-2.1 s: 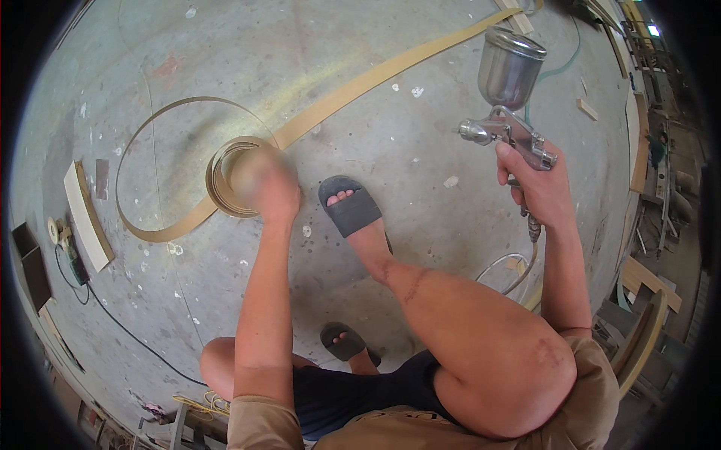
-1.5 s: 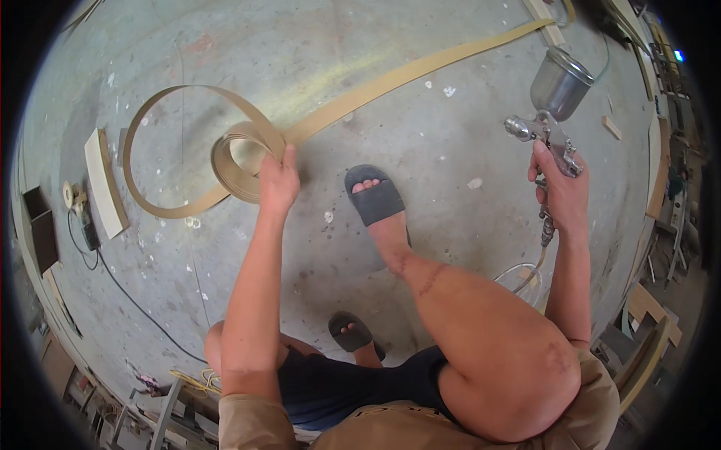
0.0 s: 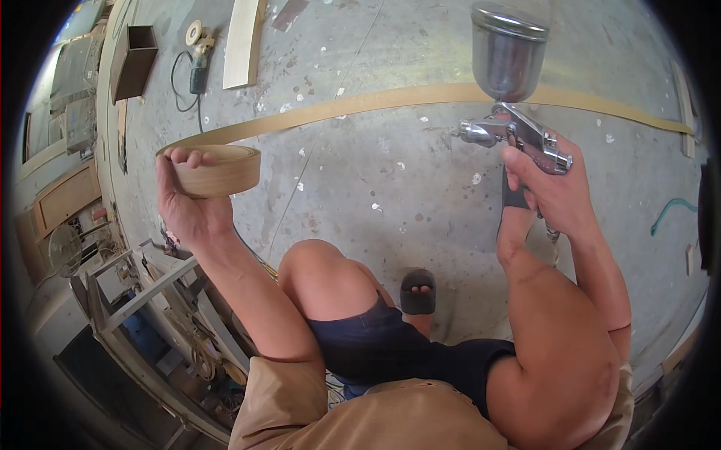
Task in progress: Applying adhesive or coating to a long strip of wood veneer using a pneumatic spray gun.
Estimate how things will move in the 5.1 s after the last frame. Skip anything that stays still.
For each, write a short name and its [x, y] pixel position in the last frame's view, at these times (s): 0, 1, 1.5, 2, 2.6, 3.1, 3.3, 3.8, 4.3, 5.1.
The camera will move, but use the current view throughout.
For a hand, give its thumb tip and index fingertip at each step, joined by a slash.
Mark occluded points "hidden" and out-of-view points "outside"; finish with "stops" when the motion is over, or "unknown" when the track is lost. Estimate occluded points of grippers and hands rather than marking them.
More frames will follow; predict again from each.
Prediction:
long coiled wood veneer strip: [216, 175] [234, 165] [235, 160] [242, 157] [240, 165] [243, 171] [244, 170] [246, 170] [250, 167] [255, 159]
metal pneumatic spray gun: [509, 115] [611, 157] [651, 182] [660, 196] [609, 163] [550, 134] [530, 126] [532, 119] [541, 143] [605, 163]
left hand: [158, 162]/[167, 153] [173, 146]/[182, 139] [177, 138]/[187, 131] [181, 135]/[191, 128] [179, 143]/[188, 136] [183, 147]/[194, 141] unknown
right hand: [509, 149]/[502, 129] [604, 181]/[599, 167] [641, 202]/[636, 200] [649, 211]/[645, 203] [602, 188]/[598, 170] [545, 165]/[539, 146] [526, 160]/[519, 140] [527, 156]/[523, 135] [538, 181]/[532, 154] [597, 191]/[594, 173]

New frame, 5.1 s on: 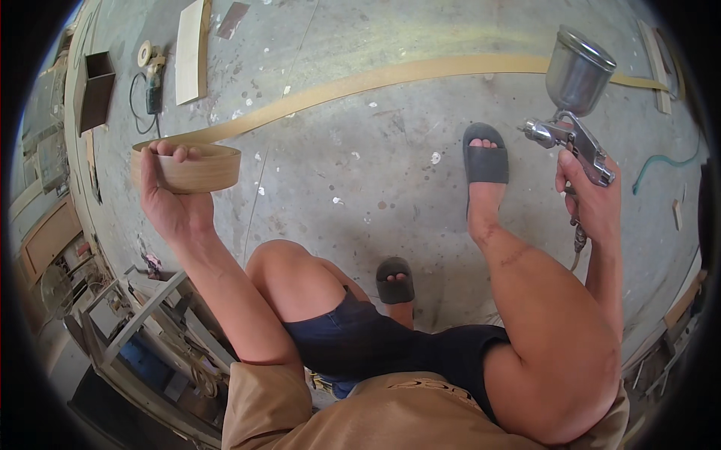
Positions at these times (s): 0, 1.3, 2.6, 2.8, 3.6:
metal pneumatic spray gun: [569, 121] [662, 166] [430, 86] [411, 89] [574, 189]
right hand: [564, 153]/[558, 134] [651, 173]/[645, 182] [431, 127]/[429, 103] [421, 128]/[416, 101] [568, 195]/[559, 196]

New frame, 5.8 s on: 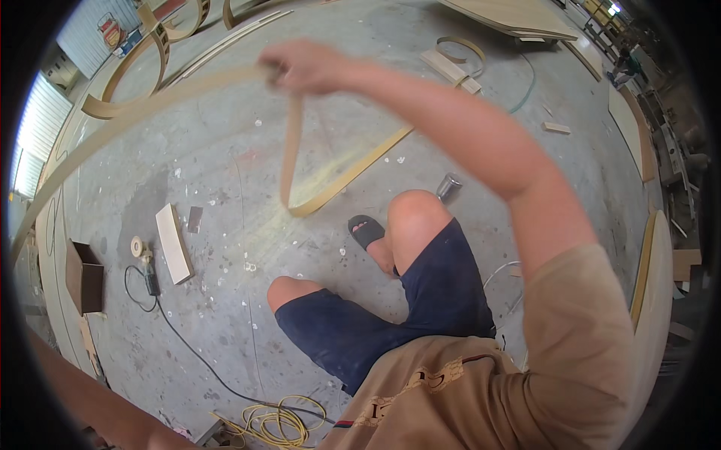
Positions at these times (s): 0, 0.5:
long coiled wood veneer strip: [169, 94] [148, 198]

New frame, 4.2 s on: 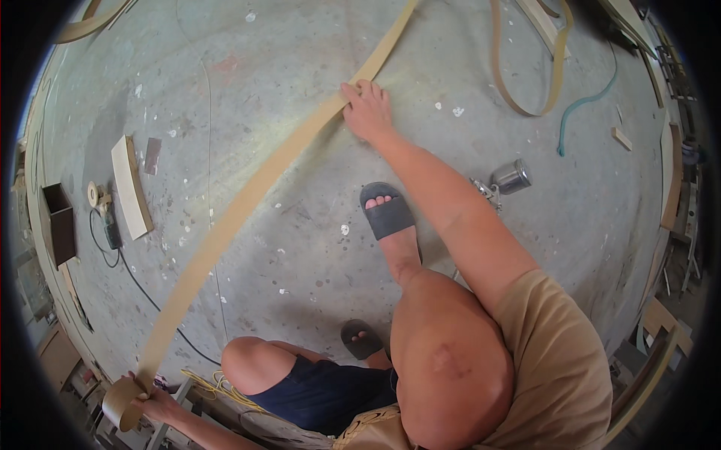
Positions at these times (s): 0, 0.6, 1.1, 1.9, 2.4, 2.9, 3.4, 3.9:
long coiled wood veneer strip: [127, 394] [133, 386] [108, 361] [110, 311] [115, 278] [125, 271] [126, 273] [129, 264]
left hand: [124, 395]/[120, 383] [136, 396]/[135, 390] [115, 381]/[116, 369] [94, 328]/[97, 319] [90, 292]/[98, 283] [101, 286]/[109, 273] [109, 297]/[114, 281] [110, 287]/[116, 272]
right hand: [348, 104]/[347, 84] [379, 73]/[381, 58] [376, 83]/[391, 62] [359, 99]/[363, 83] [312, 146]/[302, 124] [333, 128]/[333, 104] [374, 97]/[381, 90] [377, 92]/[379, 84]

